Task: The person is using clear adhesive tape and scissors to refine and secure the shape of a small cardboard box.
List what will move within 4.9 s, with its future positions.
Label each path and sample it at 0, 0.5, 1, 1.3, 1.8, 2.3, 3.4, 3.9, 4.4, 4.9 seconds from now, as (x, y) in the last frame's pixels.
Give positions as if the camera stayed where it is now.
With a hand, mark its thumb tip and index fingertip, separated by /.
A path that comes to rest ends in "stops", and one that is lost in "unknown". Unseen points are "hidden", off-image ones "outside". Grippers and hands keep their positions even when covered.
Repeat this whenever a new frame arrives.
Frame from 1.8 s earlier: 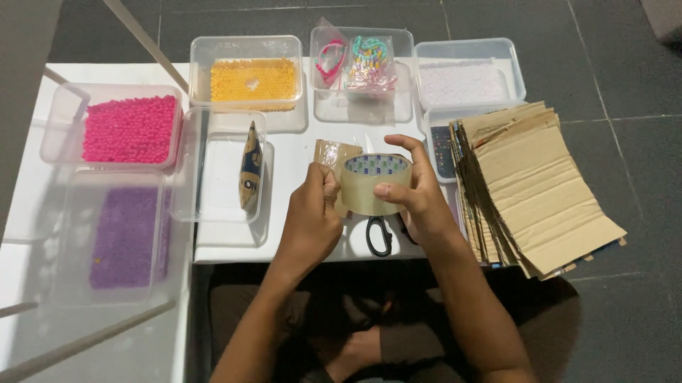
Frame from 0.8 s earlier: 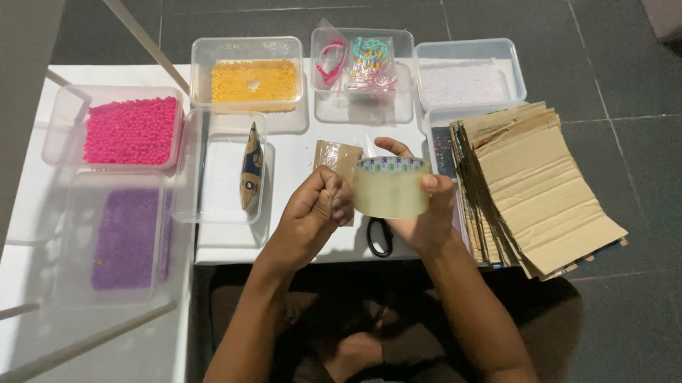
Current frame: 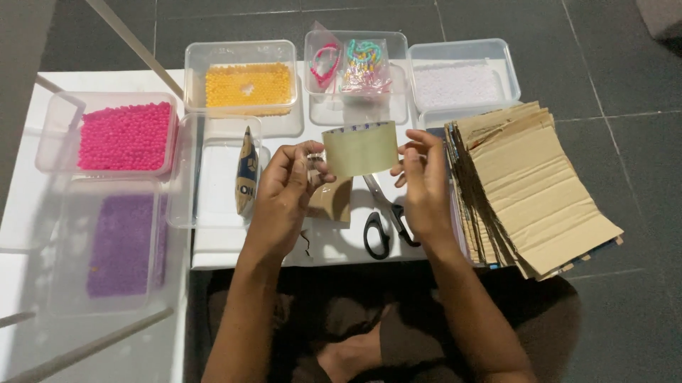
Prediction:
roll of clear adhesive tape: (360, 149) (347, 139) (347, 139) (341, 128) (341, 120) (350, 126) (394, 142) (396, 144) (386, 139) (385, 145)
black-handled scissors: (384, 207) (380, 203) (384, 193) (400, 162) (368, 249) (358, 240) (374, 212) (375, 210) (375, 208) (370, 217)
left hand: (301, 161)/(313, 166) (291, 154)/(306, 154) (289, 157)/(304, 155) (280, 153)/(295, 150) (287, 152)/(302, 146) (289, 153)/(303, 147) (331, 161)/(341, 162) (334, 159)/(346, 158) (332, 158)/(342, 159) (297, 169)/(310, 167)
right hand: (412, 149)/(409, 133) (384, 233)/(389, 196) (385, 218)/(393, 169) (381, 190)/(411, 146) (391, 302)/(366, 262) (374, 288)/(359, 260) (375, 233)/(364, 231) (375, 226)/(373, 225) (370, 224)/(369, 221) (374, 253)/(382, 227)

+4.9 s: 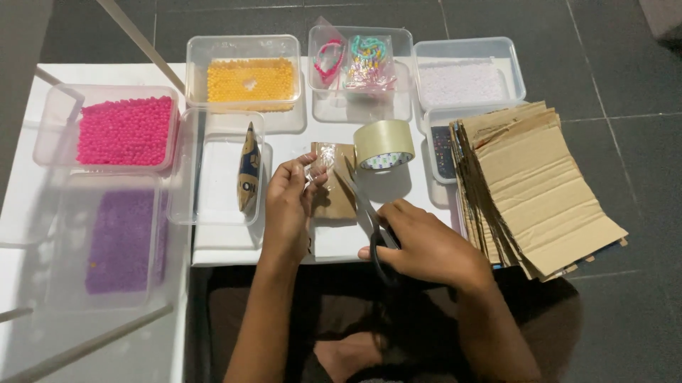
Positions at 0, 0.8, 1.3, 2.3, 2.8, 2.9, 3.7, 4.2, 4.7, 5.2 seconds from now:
black-handled scissors: (370, 216) (372, 198) stops
left hand: (296, 167)/(309, 164) (324, 182)/(327, 186) (344, 192)/(348, 198) (334, 208)/(334, 205) (327, 208)/(327, 212) (326, 209)/(327, 213) (323, 217)/(325, 223) (321, 217)/(321, 224) (320, 215)/(320, 221) (321, 214)/(314, 215)
right hand: (373, 252)/(382, 226) (376, 210)/(377, 196) (365, 189)/(367, 208) (370, 212)/(367, 211) (361, 208)/(360, 212) (361, 208)/(360, 212) (363, 208)/(361, 214) (362, 209)/(359, 215) (359, 210)/(360, 214) (355, 211)/(363, 202)

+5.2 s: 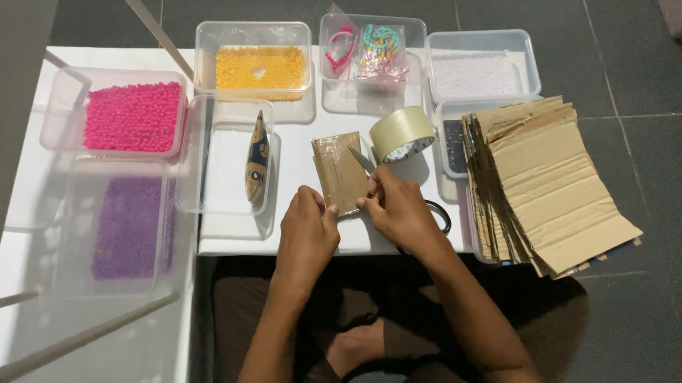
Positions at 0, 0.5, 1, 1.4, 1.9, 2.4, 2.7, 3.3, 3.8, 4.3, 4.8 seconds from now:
roll of clear adhesive tape: (403, 134) (403, 134) (403, 134) (403, 134) (403, 134) (403, 134) (403, 134) (403, 134) (391, 135) (396, 167) (394, 176)
left hand: (329, 205)/(322, 206) (340, 207)/(326, 209) (334, 205)/(324, 194) (322, 201)/(317, 182) (341, 200)/(312, 170) (324, 212)/(309, 171) (337, 211)/(316, 169) (338, 205)/(316, 169) (335, 196)/(333, 171) (367, 183)/(368, 154) (369, 203)/(366, 150)
right hand: (364, 204)/(372, 195) (358, 212)/(369, 201) (365, 205)/(368, 203) (368, 201)/(370, 200) (367, 199)/(369, 197) (369, 197)/(370, 199) (369, 198)/(371, 199) (373, 189)/(377, 185) (398, 170)/(406, 117) (403, 170)/(413, 131) (396, 177)/(402, 142)

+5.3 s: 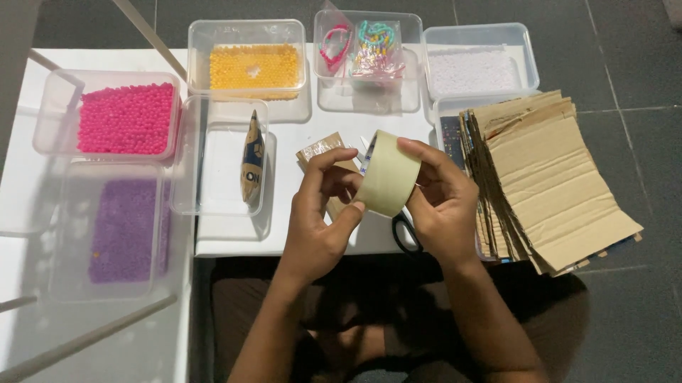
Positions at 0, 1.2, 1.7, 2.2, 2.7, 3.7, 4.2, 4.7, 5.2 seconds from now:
roll of clear adhesive tape: (388, 174) (393, 146) (393, 140) (394, 146) (400, 143) (383, 147) (374, 149) stops
left hand: (360, 207)/(357, 154) (367, 193)/(336, 160) (362, 182)/(341, 154) (361, 180)/(349, 171) (350, 177)/(361, 167) (349, 163)/(350, 170) (343, 166)/(342, 167) (341, 159)/(340, 164) (338, 161)/(338, 167)
right hand: (395, 178)/(402, 141) (398, 189)/(407, 148) (393, 194)/(413, 137) (429, 173)/(427, 127) (408, 184)/(425, 133) (415, 162)/(419, 141) (360, 181)/(394, 124) (370, 180)/(401, 137) (366, 179)/(402, 137)

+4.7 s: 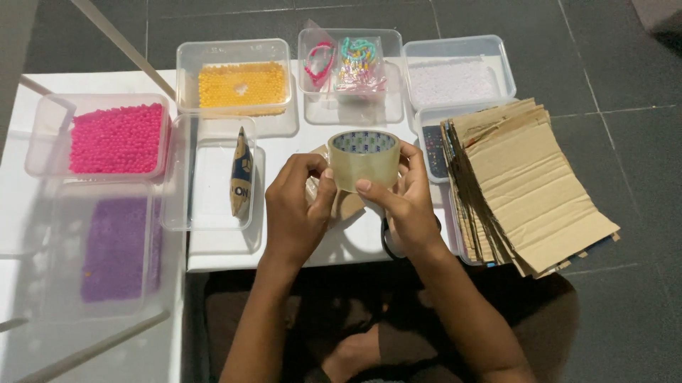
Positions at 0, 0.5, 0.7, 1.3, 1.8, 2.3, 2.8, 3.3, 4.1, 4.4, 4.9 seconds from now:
roll of clear adhesive tape: (363, 161) (364, 161) (367, 161) (364, 160) (363, 162) (367, 162) (365, 161) (364, 162) (360, 169) (361, 174) (363, 182)
left hand: (327, 169)/(327, 173) (325, 171)/(326, 177) (326, 169)/(327, 175) (324, 168)/(326, 176) (323, 171)/(324, 178) (324, 172)/(325, 178) (324, 172)/(326, 179) (325, 173)/(327, 180) (317, 185)/(319, 191) (320, 189)/(320, 197) (326, 196)/(325, 202)
right hand: (357, 188)/(387, 145) (353, 188)/(388, 145) (355, 185)/(388, 144) (356, 183)/(385, 144) (356, 181)/(385, 145) (358, 178)/(387, 144) (361, 175)/(385, 144) (369, 168)/(381, 148) (385, 175)/(387, 145) (387, 180)/(387, 149) (382, 190)/(387, 159)

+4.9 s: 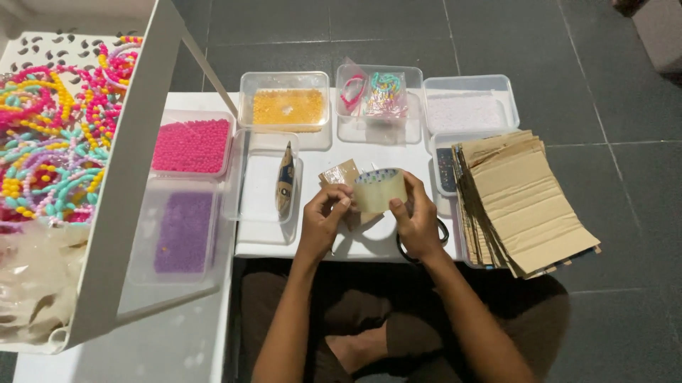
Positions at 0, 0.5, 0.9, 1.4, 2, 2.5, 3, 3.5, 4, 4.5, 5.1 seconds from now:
roll of clear adhesive tape: (379, 190) (380, 189) (380, 186) (383, 186) (388, 187) (393, 191) (379, 176) (377, 172) (381, 173) (378, 166) (385, 171)
black-handled scissors: (409, 224) (409, 224) (409, 224) (409, 224) (409, 224) (409, 224) (408, 210) (407, 210) (414, 208) (384, 242) (380, 236)
left hand: (349, 200)/(349, 204) (350, 198)/(349, 202) (348, 196)/(347, 201) (350, 194)/(348, 199) (354, 192)/(353, 199) (358, 195)/(357, 201) (343, 184)/(344, 191) (343, 179)/(344, 185) (347, 177)/(349, 182) (342, 174)/(347, 176) (347, 175)/(353, 182)
right hand: (394, 197)/(400, 173) (393, 198)/(402, 171) (392, 196)/(402, 171) (392, 196)/(405, 171) (410, 191)/(408, 175) (420, 193)/(408, 181) (411, 217)/(418, 207) (406, 238)/(411, 203) (409, 237)/(422, 202) (383, 277)/(375, 252) (388, 260)/(370, 247)

